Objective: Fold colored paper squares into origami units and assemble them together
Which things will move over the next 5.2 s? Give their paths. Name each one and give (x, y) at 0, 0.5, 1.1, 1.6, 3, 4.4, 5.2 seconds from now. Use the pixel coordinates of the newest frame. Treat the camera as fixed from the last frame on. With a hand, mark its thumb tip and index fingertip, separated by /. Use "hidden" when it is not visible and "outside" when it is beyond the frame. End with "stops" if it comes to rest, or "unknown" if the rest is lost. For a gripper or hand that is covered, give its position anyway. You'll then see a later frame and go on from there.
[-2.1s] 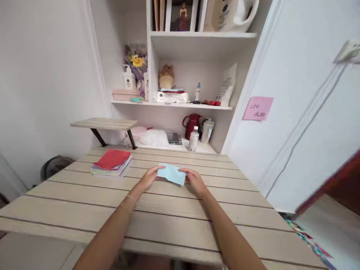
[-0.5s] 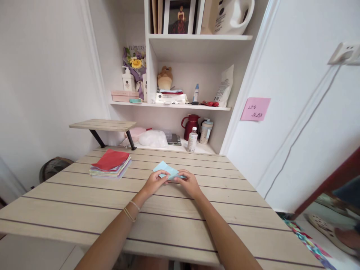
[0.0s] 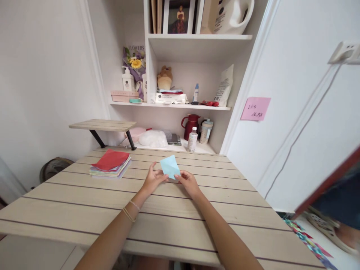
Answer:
light blue origami paper: (170, 167) (171, 175) (169, 172) (169, 175) (170, 177) (169, 184) (172, 180)
left hand: (167, 175)/(160, 164) (166, 174)/(167, 168) (168, 177)/(164, 166) (168, 177)/(169, 175) (169, 179)/(169, 179) (171, 182)/(170, 175) (168, 178)/(169, 176)
right hand: (176, 177)/(175, 177) (174, 184)/(173, 168) (176, 176)/(175, 175) (175, 177)/(173, 178) (174, 179)/(174, 181) (175, 183)/(168, 176) (178, 184)/(174, 177)

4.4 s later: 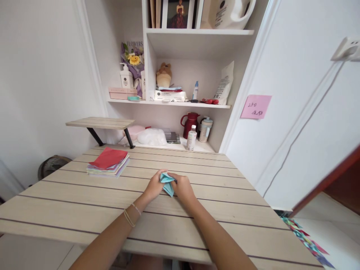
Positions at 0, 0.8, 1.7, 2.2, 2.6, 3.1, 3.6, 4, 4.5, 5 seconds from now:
light blue origami paper: (167, 183) (170, 178) (170, 180) (169, 176) (169, 174) (168, 179) (168, 177) (167, 180) stops
left hand: (169, 180)/(168, 173) (165, 177)/(167, 175) (165, 174)/(168, 175) (165, 174)/(164, 171) (167, 180)/(166, 169) (167, 178)/(167, 175) (168, 181)/(167, 180) (167, 178)/(167, 180) (169, 180)/(168, 182) (170, 183)/(171, 176)
right hand: (173, 181)/(166, 175) (176, 183)/(172, 176) (171, 184)/(171, 180) (175, 174)/(177, 169) (172, 180)/(172, 170) (171, 185)/(170, 177) (172, 181)/(172, 175) (172, 181)/(171, 179) (177, 172)/(174, 173) (173, 175)/(175, 168)

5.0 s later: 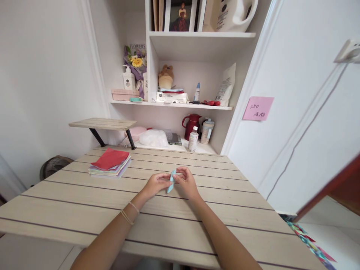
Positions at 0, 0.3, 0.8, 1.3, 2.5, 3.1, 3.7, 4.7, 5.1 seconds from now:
left hand: (172, 185)/(172, 177) (171, 182)/(171, 175) (171, 182)/(173, 176) (172, 185)/(174, 177) (173, 182)/(176, 176) (172, 183)/(169, 171) (168, 177)/(170, 176) (174, 190)/(173, 191) (172, 186)/(171, 187)
right hand: (175, 177)/(177, 170) (174, 177)/(174, 175) (173, 178)/(172, 173) (175, 181)/(172, 175) (173, 182)/(169, 177) (175, 180)/(172, 179) (176, 179)/(174, 177) (177, 185)/(172, 184) (176, 184)/(172, 190)

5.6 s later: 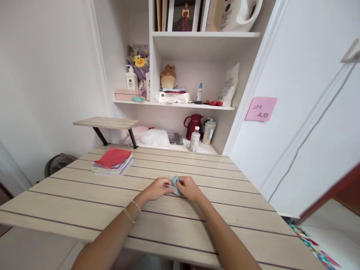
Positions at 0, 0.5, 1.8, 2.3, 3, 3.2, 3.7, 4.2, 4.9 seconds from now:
light blue origami paper: (175, 184) (175, 179) (173, 176) (171, 176) (170, 176) (170, 177) (171, 182) (172, 176) (172, 180)
left hand: (175, 191)/(173, 191) (171, 177)/(167, 176) (172, 180)/(167, 170) (170, 175)/(169, 175) (172, 182)/(171, 173) (170, 178)/(169, 176) (172, 182)/(168, 173) (173, 180)/(174, 175) (171, 183)/(174, 179)
right hand: (177, 184)/(178, 189) (177, 177)/(176, 185) (177, 177)/(177, 175) (177, 179)/(174, 175) (174, 181)/(173, 174) (175, 180)/(173, 178) (175, 186)/(171, 180) (177, 179)/(176, 178) (176, 181)/(171, 174)

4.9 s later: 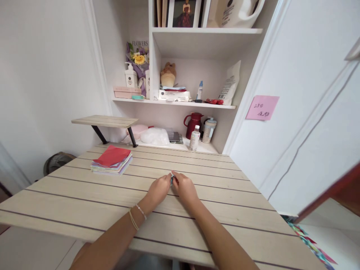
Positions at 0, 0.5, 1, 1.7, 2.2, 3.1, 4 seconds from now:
light blue origami paper: (172, 179) (172, 175) (171, 175) (172, 181) (171, 180) (172, 176) (167, 174)
left hand: (170, 182)/(173, 178) (171, 178)/(172, 174) (172, 177)/(167, 171) (171, 177)/(173, 178) (171, 177)/(172, 178) (173, 179)/(174, 173) (170, 175)/(168, 170)
right hand: (175, 180)/(171, 173) (175, 178)/(174, 173) (175, 178)/(174, 172) (177, 180)/(176, 180) (174, 181)/(173, 179) (177, 177)/(174, 178) (173, 181)/(172, 183)

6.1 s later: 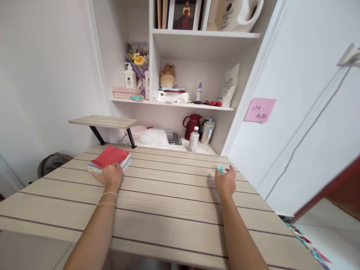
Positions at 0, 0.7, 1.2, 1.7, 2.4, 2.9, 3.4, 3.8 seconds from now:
red paper square: (110, 156) (145, 154) (175, 173) (171, 176) (177, 162) (168, 170) (168, 171) (170, 173)
left hand: (118, 165)/(117, 167) (138, 161)/(141, 159) (160, 173)/(159, 176) (164, 183)/(166, 169) (166, 173)/(161, 168) (165, 173)/(164, 173) (171, 178)/(171, 176) (169, 176)/(169, 168)
right hand: (219, 171)/(231, 167) (189, 174)/(197, 160) (183, 177)/(180, 168) (180, 184)/(178, 170) (184, 170)/(183, 162) (171, 188)/(169, 174) (176, 176)/(176, 169) (177, 179)/(179, 165)

